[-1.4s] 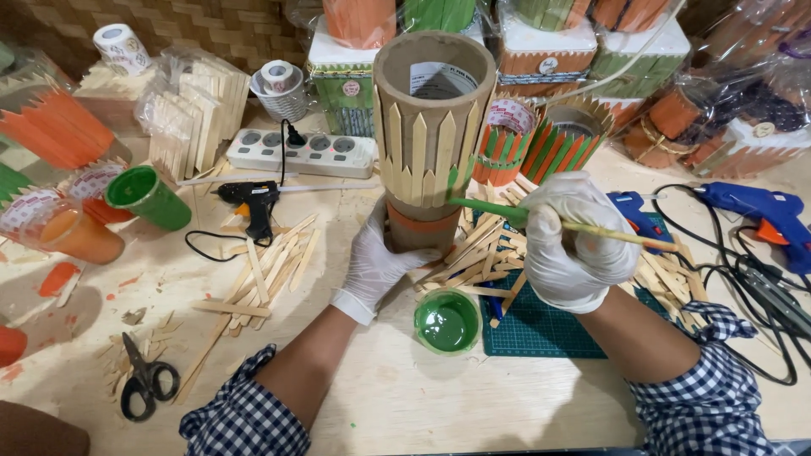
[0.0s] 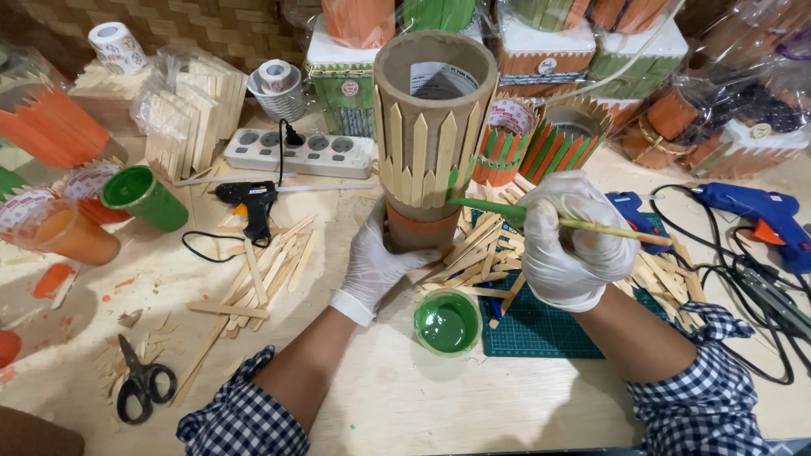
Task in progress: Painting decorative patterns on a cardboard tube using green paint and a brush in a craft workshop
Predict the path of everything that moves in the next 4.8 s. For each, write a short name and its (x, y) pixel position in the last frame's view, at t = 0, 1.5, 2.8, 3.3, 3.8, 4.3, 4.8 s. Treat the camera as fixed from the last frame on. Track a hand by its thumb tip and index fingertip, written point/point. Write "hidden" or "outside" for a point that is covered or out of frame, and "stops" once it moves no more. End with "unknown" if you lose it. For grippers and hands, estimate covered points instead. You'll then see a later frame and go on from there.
right hand: (531, 192)/(540, 198) (550, 194)/(574, 202) (535, 203)/(534, 210) (526, 203)/(526, 210) (537, 207)/(529, 214) (533, 209)/(524, 218) (538, 207)/(528, 212)

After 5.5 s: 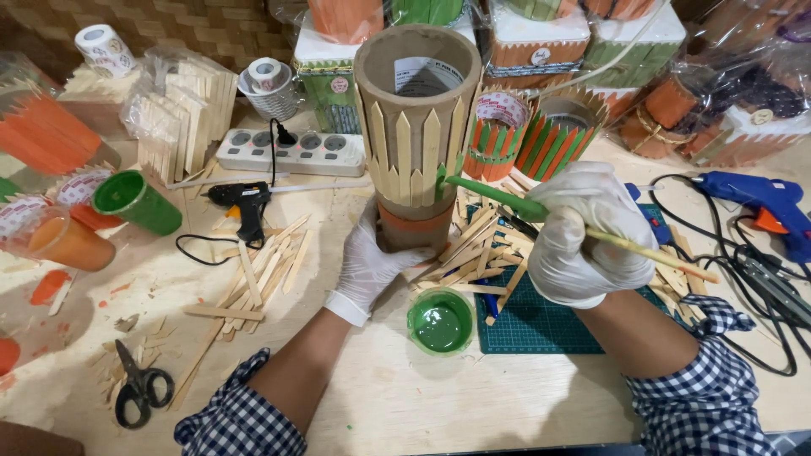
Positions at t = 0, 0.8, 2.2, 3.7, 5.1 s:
cardboard tube decorated with wooden sticks: (416, 143) (414, 143) (414, 144) (417, 150) (419, 171)
green-stained paintbrush: (578, 228) (573, 231) (582, 231) (697, 286) (471, 270)
right hand: (552, 203)/(534, 205) (546, 203)/(530, 209) (553, 211)/(532, 211) (757, 321)/(730, 287) (455, 288)/(475, 301)

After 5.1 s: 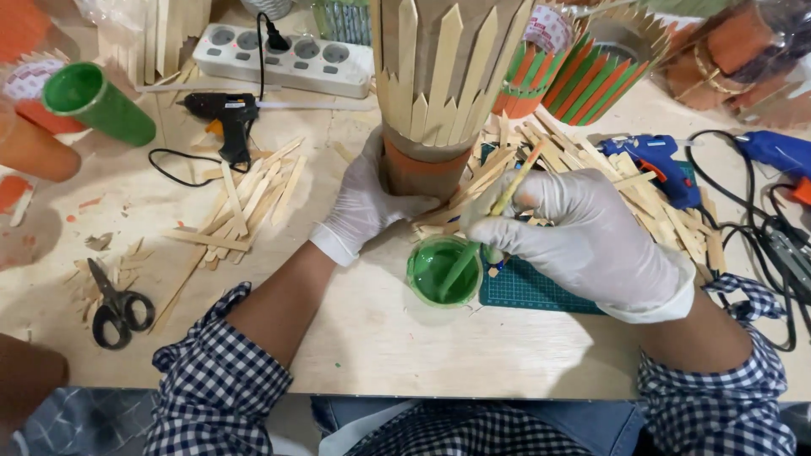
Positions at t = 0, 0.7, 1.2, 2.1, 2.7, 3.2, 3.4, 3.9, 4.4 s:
cardboard tube decorated with wooden sticks: (438, 91) (439, 94) (441, 86) (438, 64) stops
green-stained paintbrush: (492, 215) (470, 211) (515, 196) (566, 169) (678, 65) (657, 73) (657, 77) (629, 83) (659, 83)
right hand: (471, 234)/(491, 251) (457, 226)/(450, 207) (501, 207)/(495, 206) (576, 166)/(554, 163) (677, 59)/(644, 66) (658, 70)/(626, 73) (653, 74)/(620, 84) (625, 74)/(603, 75) (655, 78)/(628, 76)

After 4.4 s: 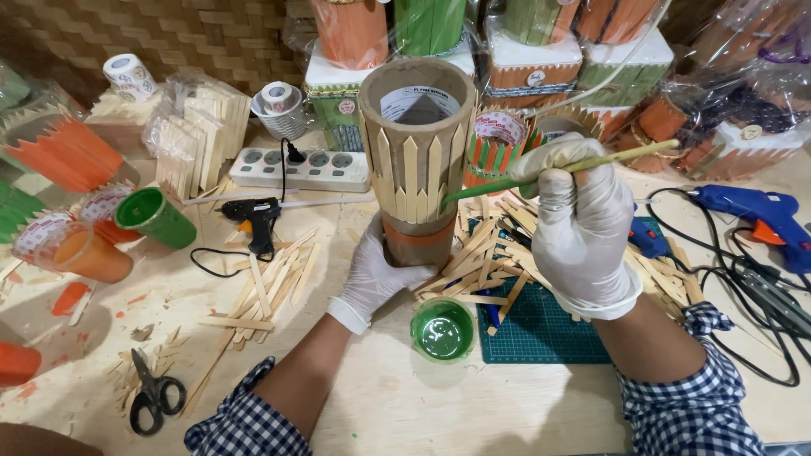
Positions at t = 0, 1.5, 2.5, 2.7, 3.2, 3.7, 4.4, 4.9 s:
green-stained paintbrush: (560, 171) (547, 177) (573, 184) (600, 193) (585, 190) (583, 197) (608, 202) (579, 204)
right hand: (555, 168)/(541, 167) (540, 176)/(530, 177) (565, 180)/(551, 180) (593, 197)/(582, 190) (577, 190)/(567, 187) (576, 197)/(569, 187) (600, 201)/(592, 190) (576, 202)/(572, 192)

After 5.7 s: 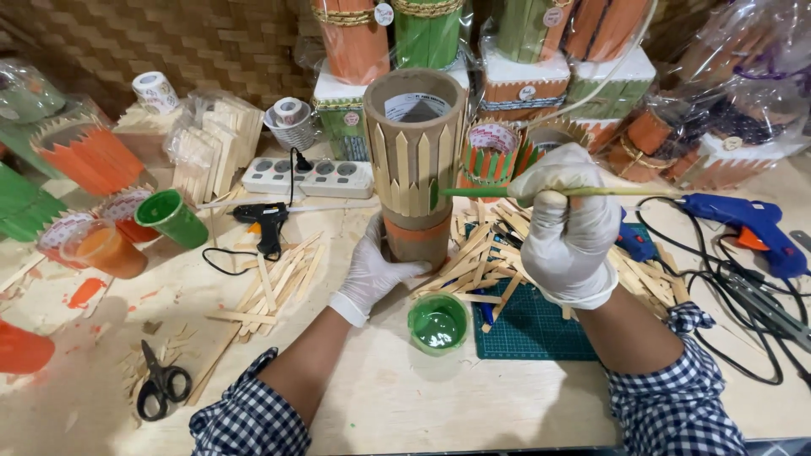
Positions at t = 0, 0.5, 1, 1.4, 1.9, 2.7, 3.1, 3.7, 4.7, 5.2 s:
green-stained paintbrush: (558, 191) (534, 193) (543, 204) (545, 201) (514, 199) (507, 200) (514, 198) (506, 197) (507, 198) (501, 202)
right hand: (541, 193)/(514, 189) (527, 192)/(502, 192) (533, 204)/(507, 198) (538, 201)/(511, 191) (499, 193)/(482, 200) (492, 194)/(477, 200) (508, 195)/(487, 197) (498, 190)/(477, 197) (498, 196)/(480, 197) (485, 200)/(471, 201)

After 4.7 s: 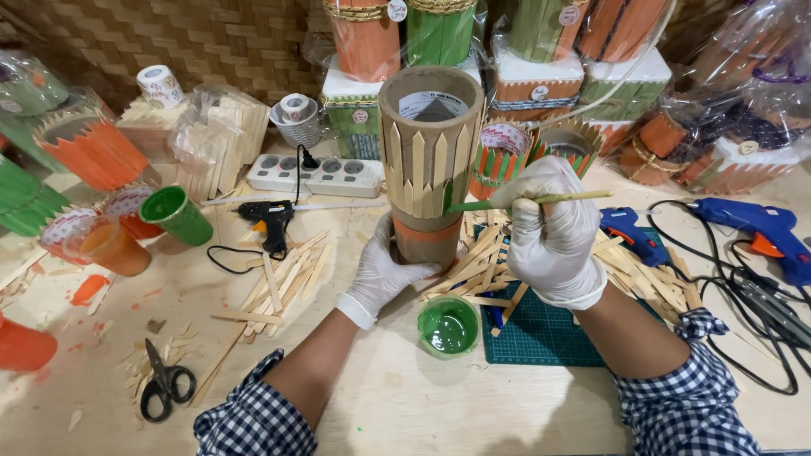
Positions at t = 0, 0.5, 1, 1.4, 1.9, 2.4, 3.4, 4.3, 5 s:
green-stained paintbrush: (528, 201) (521, 205) (520, 208) (542, 215) (534, 206) (537, 207) (550, 213) (574, 220) (571, 190)
right hand: (520, 199)/(499, 199) (506, 203)/(490, 204) (503, 202)/(486, 207) (530, 207)/(507, 198) (519, 206)/(498, 201) (523, 197)/(503, 203) (531, 190)/(515, 194) (612, 223)/(598, 211) (565, 193)/(568, 173)

